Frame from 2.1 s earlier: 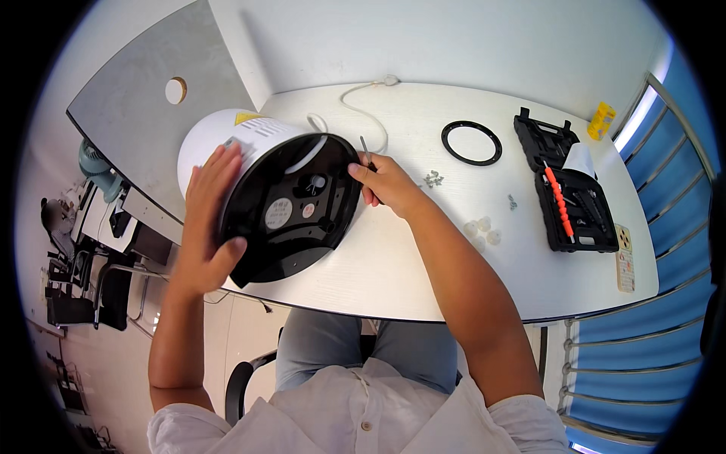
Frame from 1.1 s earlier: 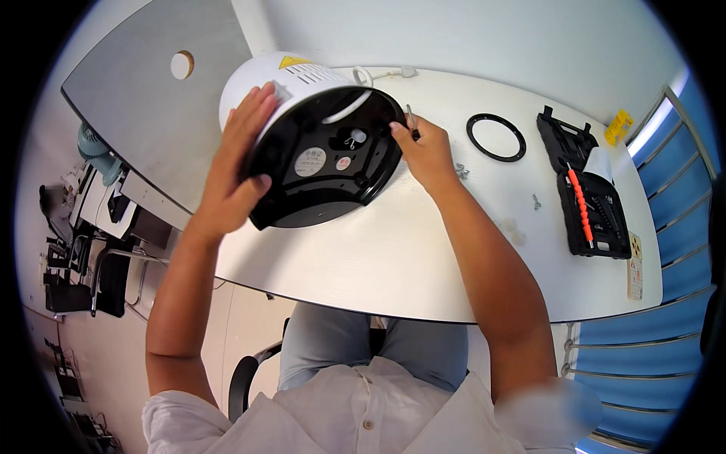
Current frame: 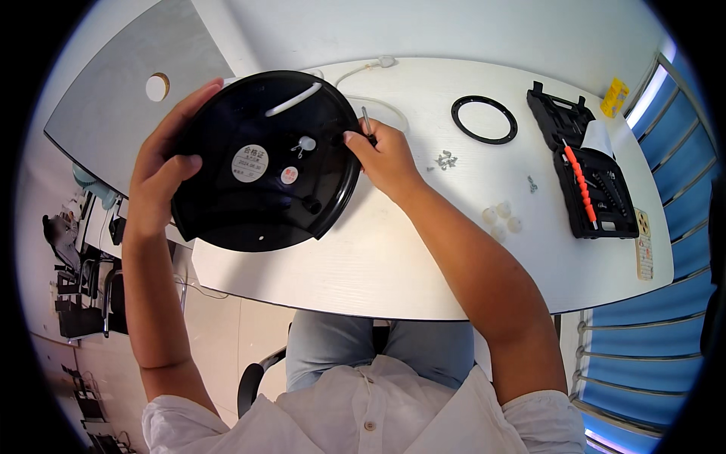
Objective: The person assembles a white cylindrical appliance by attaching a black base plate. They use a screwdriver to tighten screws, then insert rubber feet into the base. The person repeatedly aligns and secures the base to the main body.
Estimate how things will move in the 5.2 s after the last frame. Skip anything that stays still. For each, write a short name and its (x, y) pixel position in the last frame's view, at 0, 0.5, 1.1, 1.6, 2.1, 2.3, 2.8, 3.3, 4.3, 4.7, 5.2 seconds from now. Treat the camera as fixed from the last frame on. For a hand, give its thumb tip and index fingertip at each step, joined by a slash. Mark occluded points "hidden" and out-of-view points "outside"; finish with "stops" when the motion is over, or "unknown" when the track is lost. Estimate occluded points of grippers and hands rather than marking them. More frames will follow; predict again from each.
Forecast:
white cylindrical appliance body: (230, 81) (216, 91) hidden hidden hidden hidden hidden (184, 143) (188, 166) (192, 159) (194, 162)
black round base plate: (267, 161) (247, 174) (230, 179) (265, 145) (274, 126) (272, 129) (255, 151) (276, 148) (277, 147) (284, 149) (288, 153)
black-handled screwdriver: (369, 131) (354, 144) (342, 146) (376, 134) (371, 136) (370, 136) (357, 142) (371, 142) stops
left hand: (188, 174)/(221, 88) (168, 191)/(184, 112) (144, 192)/(158, 126) (204, 96)/(239, 63) (274, 28)/(295, 47) (276, 29)/(294, 50) (224, 67)/(270, 70) (178, 73)/(214, 65) (205, 79)/(226, 76) (224, 74)/(241, 67) (236, 71)/(266, 74)
right hand: (344, 137)/(345, 142) (327, 148)/(332, 149) (316, 144)/(328, 151) (350, 130)/(358, 152) (348, 137)/(346, 156) (347, 141)/(345, 157) (331, 145)/(334, 156) (346, 140)/(340, 138) (349, 135)/(352, 132) (352, 135)/(349, 137) (354, 138)/(354, 141)

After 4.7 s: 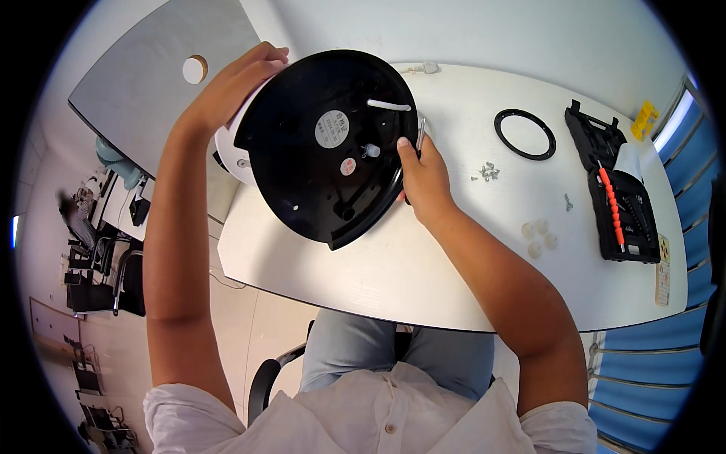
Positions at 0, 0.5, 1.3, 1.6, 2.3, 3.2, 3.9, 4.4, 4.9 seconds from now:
white cylindrical appliance body: (233, 145) (238, 148) (258, 143) (257, 144) (254, 141) (298, 83) (273, 123) (296, 139) (329, 156)
black round base plate: (329, 145) (332, 150) (333, 159) (331, 158) (328, 161) (314, 183) (336, 159) (375, 133) (463, 154)
black-handled screwdriver: (419, 145) (423, 145) (427, 132) (427, 133) (426, 134) (387, 128) (336, 221) (346, 200) (501, 203)
left hand: (276, 61)/(290, 56) (295, 58)/(319, 66) (299, 88)/(318, 78) (300, 85)/(319, 75) (284, 98)/(312, 79) (229, 138)/(262, 96) (288, 103)/(314, 80) (363, 64)/(364, 67) (417, 56)/(393, 77)
right hand: (400, 138)/(396, 140) (402, 141)/(400, 143) (411, 129)/(418, 136) (411, 131)/(417, 134) (409, 130)/(416, 135) (376, 130)/(394, 137) (330, 219)/(339, 181) (333, 208)/(354, 160) (454, 203)/(472, 156)

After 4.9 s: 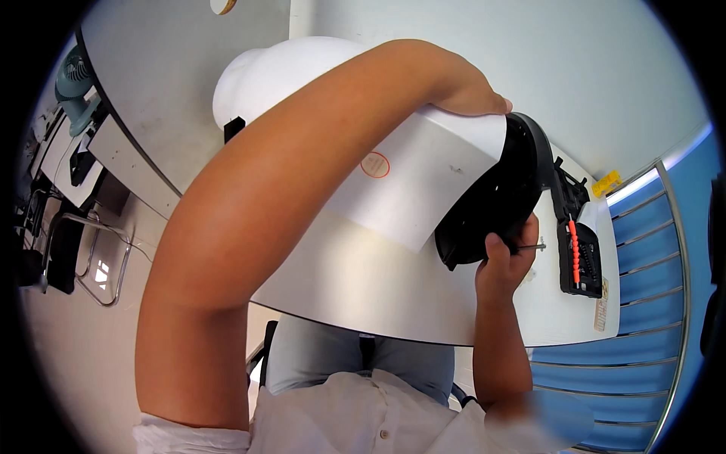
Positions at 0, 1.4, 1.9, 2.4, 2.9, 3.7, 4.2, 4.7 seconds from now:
white cylindrical appliance body: (380, 165) (380, 144) (378, 140) (380, 141) (392, 161) (399, 209) (386, 193) (392, 191)
black round base plate: (501, 199) (489, 176) (491, 165) (492, 173) (491, 176) (480, 187) (493, 189) (487, 190)
black-handled screwdriver: (525, 247) (488, 219) (499, 201) (506, 214) (498, 226) (487, 244) (489, 246) (492, 248)
left hand: (503, 105)/(453, 102) (481, 90)/(440, 86) (483, 90)/(444, 83) (486, 90)/(447, 81) (499, 133)/(469, 86) (479, 217)/(492, 119) (485, 189)/(491, 116) (486, 184)/(488, 114)
right hand: (486, 240)/(505, 201) (471, 223)/(478, 206) (472, 196)/(489, 188) (475, 206)/(486, 197) (474, 222)/(480, 211) (455, 244)/(467, 229) (467, 237)/(475, 233) (457, 243)/(469, 234)

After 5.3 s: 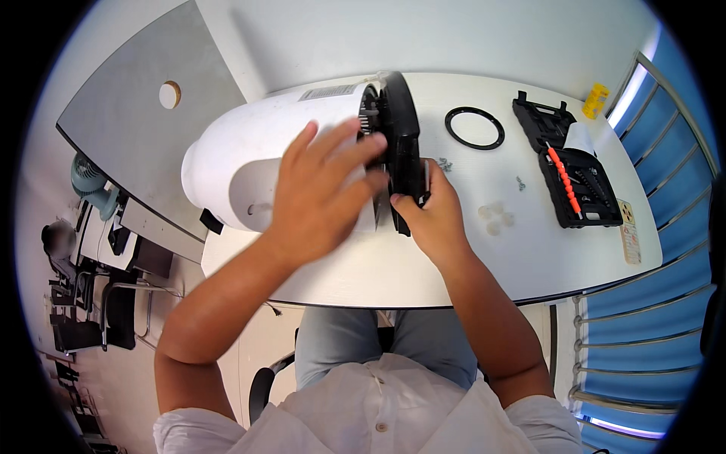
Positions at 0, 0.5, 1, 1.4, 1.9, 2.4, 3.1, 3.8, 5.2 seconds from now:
white cylindrical appliance body: (263, 153) (277, 150) (271, 150) (275, 154) (274, 159) (317, 188) (277, 197) (271, 191) (262, 149)
black round base plate: (402, 148) (396, 139) (397, 134) (401, 137) (399, 147) (397, 157) (418, 168) (344, 183) (312, 231)
black-handled screwdriver: (428, 182) (416, 142) (416, 126) (419, 131) (418, 147) (414, 183) (382, 229) (348, 277) (377, 258)
left hand: (356, 178)/(373, 170) (360, 181)/(371, 166) (362, 182)/(366, 166) (371, 181)/(372, 162) (366, 182)/(367, 161) (319, 153)/(327, 98) (345, 229)/(340, 108) (298, 253)/(296, 126) (235, 298)/(255, 173)
right hand: (392, 194)/(402, 173) (394, 171)/(398, 145) (399, 163)/(395, 133) (398, 166)/(395, 141) (396, 176)/(398, 152) (395, 201)/(401, 174) (418, 239)/(424, 217) (333, 270)/(345, 224) (365, 262)/(363, 232)

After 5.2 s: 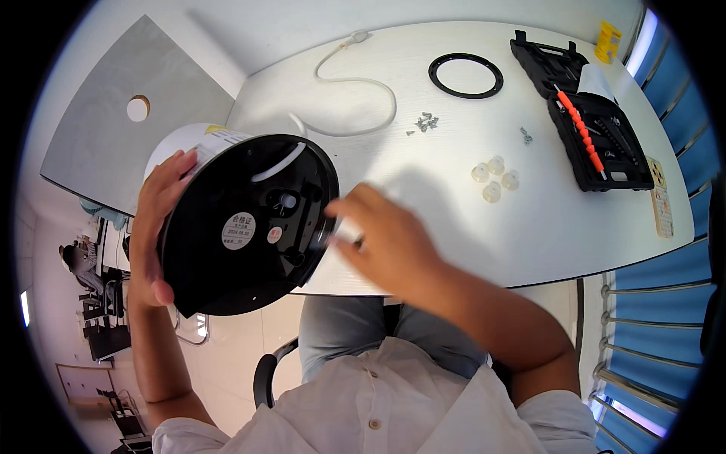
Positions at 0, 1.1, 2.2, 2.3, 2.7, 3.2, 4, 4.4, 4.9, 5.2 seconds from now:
white cylindrical appliance body: (195, 145) (216, 193) (221, 203) (178, 180) (164, 187) (161, 173) (203, 214) (200, 139) (182, 210) (123, 286)
black round base plate: (248, 224) (315, 147) (391, 134) (392, 134) (372, 132) (315, 187) (150, 103) (157, 61) (140, 99) (132, 153)
black-handled screwdriver: (345, 241) (391, 146) (413, 166) (415, 166) (402, 132) (371, 131) outside outside outside outside
left hand: (167, 304)/(190, 171) (244, 36)/(278, 54) (207, 105)/(225, 83) (208, 107)/(228, 81) (244, 186)/(220, 90) (224, 275)/(183, 165) (94, 212)/(105, 168) (88, 142)/(103, 126) (77, 200)/(95, 149) (93, 263)/(104, 181)
right hand: (330, 247)/(326, 213) (363, 130)/(361, 145) (389, 117)/(379, 132) (388, 116)/(378, 131) (380, 120)/(372, 135) (343, 126)/(346, 129) outside outside (161, 1)/outside (135, 28)/(186, 12)

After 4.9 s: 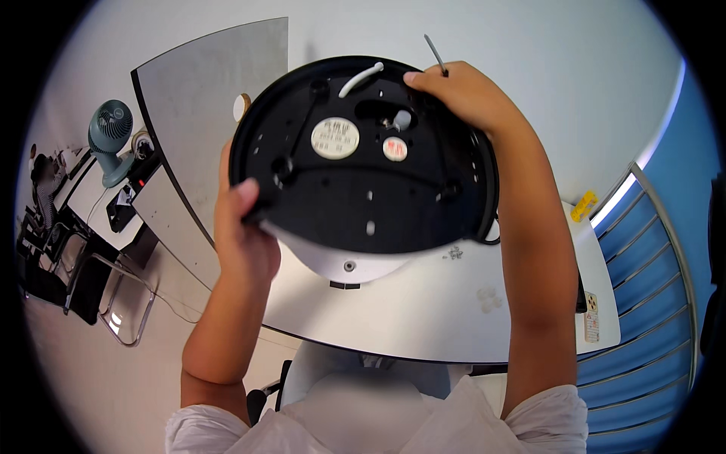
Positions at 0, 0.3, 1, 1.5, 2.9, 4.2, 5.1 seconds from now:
white cylindrical appliance body: (346, 261) (232, 295) (227, 296) hidden (338, 145) (367, 159) (375, 174)
black round base plate: (363, 155) (361, 203) (337, 231) (341, 249) (346, 227) (371, 236) (371, 245)
black-handled screwdriver: (439, 61) (453, 96) (414, 136) (441, 168) (456, 196) (439, 242) (417, 243)
left hand: (233, 173)/(259, 135) (251, 263)/(248, 174) (239, 288)/(251, 231) (250, 286)/(263, 243) (275, 248)/(275, 206) (323, 218)/(356, 167) (347, 245)/(363, 181)
right hand: (405, 83)/(423, 106) (415, 111)/(433, 132) (378, 150)/(408, 170) (388, 188)/(411, 191) (424, 193)/(411, 173) (421, 241)/(417, 221) (408, 248)/(397, 231)

